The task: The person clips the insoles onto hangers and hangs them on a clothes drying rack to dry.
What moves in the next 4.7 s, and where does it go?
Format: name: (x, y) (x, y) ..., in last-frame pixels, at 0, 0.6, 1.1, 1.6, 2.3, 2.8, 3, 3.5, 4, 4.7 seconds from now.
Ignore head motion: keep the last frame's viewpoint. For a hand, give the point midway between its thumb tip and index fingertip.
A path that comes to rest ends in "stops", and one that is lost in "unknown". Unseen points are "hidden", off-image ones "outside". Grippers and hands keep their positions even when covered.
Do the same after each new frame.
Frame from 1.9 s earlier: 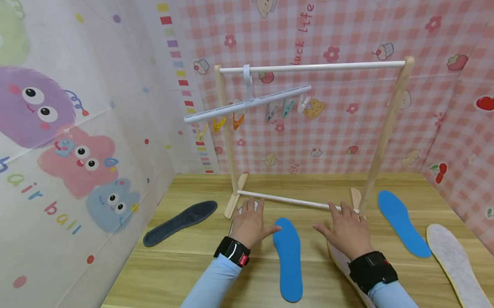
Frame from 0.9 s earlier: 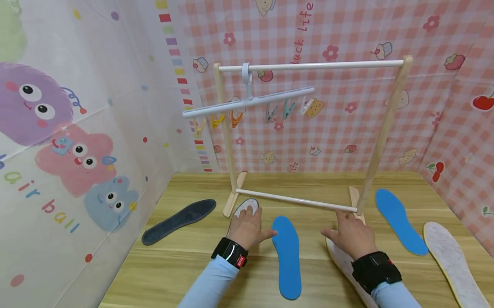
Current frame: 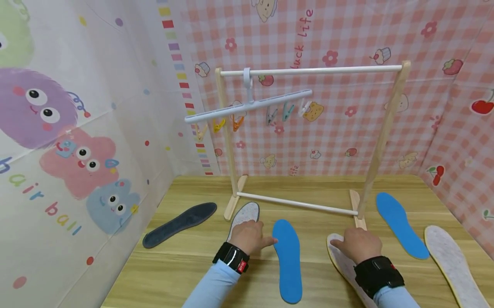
left hand: (266, 231) (266, 236) (267, 238) (267, 239) stops
right hand: (335, 243) (335, 246) (334, 247) (334, 247) (333, 246) (333, 245) (333, 244) (335, 241) (338, 232) (340, 226)

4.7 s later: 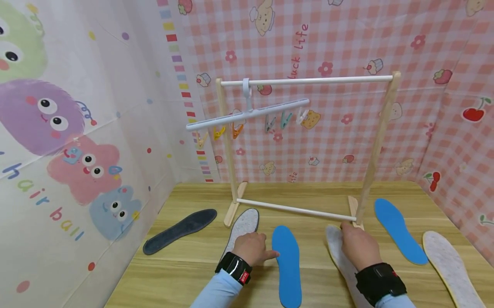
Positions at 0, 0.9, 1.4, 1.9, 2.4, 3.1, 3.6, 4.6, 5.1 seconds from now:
pale blue clip hanger: (249, 114) (249, 114) (249, 114) (249, 114) (249, 114) (249, 114) (249, 114) (248, 115) (262, 115)
light grey insole with yellow edge: (345, 266) (342, 257) (340, 244) (340, 235) stops
left hand: (268, 248) (267, 245) (263, 233) (250, 215) (229, 192) (204, 152) (205, 146) (207, 141) (218, 140)
right hand: (338, 230) (336, 218) (336, 209) stops

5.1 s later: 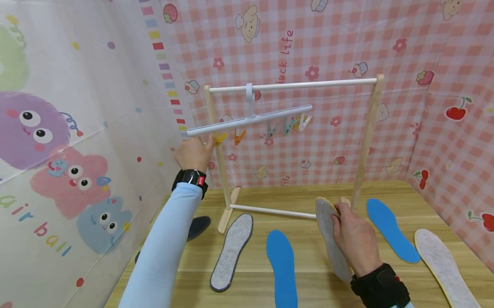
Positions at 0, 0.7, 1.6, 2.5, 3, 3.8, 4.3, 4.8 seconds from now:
pale blue clip hanger: (252, 120) (278, 120) (299, 120) (304, 119) (305, 119) (307, 119) (306, 119) (301, 118)
light grey insole with yellow edge: (332, 240) (324, 234) (297, 218) (274, 205) (266, 197) (261, 197) (255, 194) (246, 188)
left hand: (208, 146) (230, 144) (248, 145) (251, 146) (250, 148) (255, 148) (256, 149) (251, 150)
right hand: (328, 209) (321, 204) (292, 190) (273, 179) (267, 173) (263, 167) (259, 172) (263, 177)

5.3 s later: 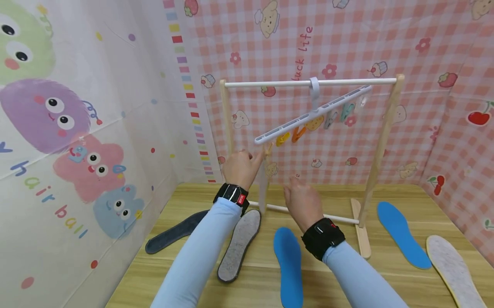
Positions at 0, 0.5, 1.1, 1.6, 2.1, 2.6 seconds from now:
left hand: (255, 159) (253, 170) (254, 192) (255, 210) (258, 223) (254, 240)
right hand: (284, 184) (292, 193) (301, 205) (308, 218) (315, 231) (327, 245)

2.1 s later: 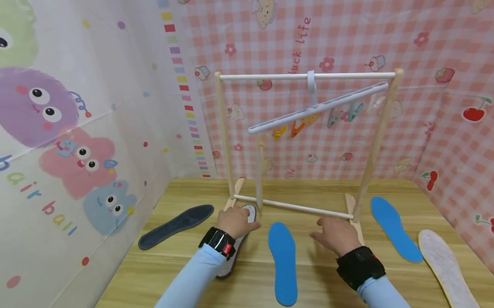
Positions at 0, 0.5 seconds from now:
left hand: (253, 219) (250, 236)
right hand: (310, 226) (322, 240)

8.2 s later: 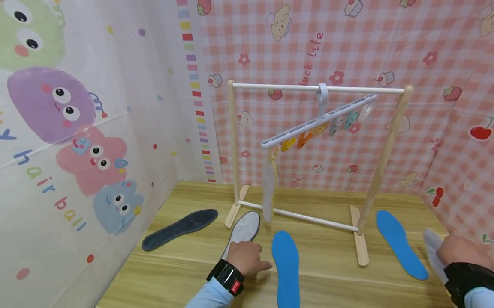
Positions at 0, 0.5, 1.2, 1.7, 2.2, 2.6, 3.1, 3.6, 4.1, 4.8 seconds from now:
light grey insole with yellow edge: hidden hidden (422, 249) (406, 244) (385, 241) (369, 241) (354, 242) (345, 240) (337, 232) (332, 227)
left hand: (263, 257) (263, 257) (263, 257) (264, 257) (264, 256) (266, 253) (269, 244) (273, 236) (284, 213) (298, 175)

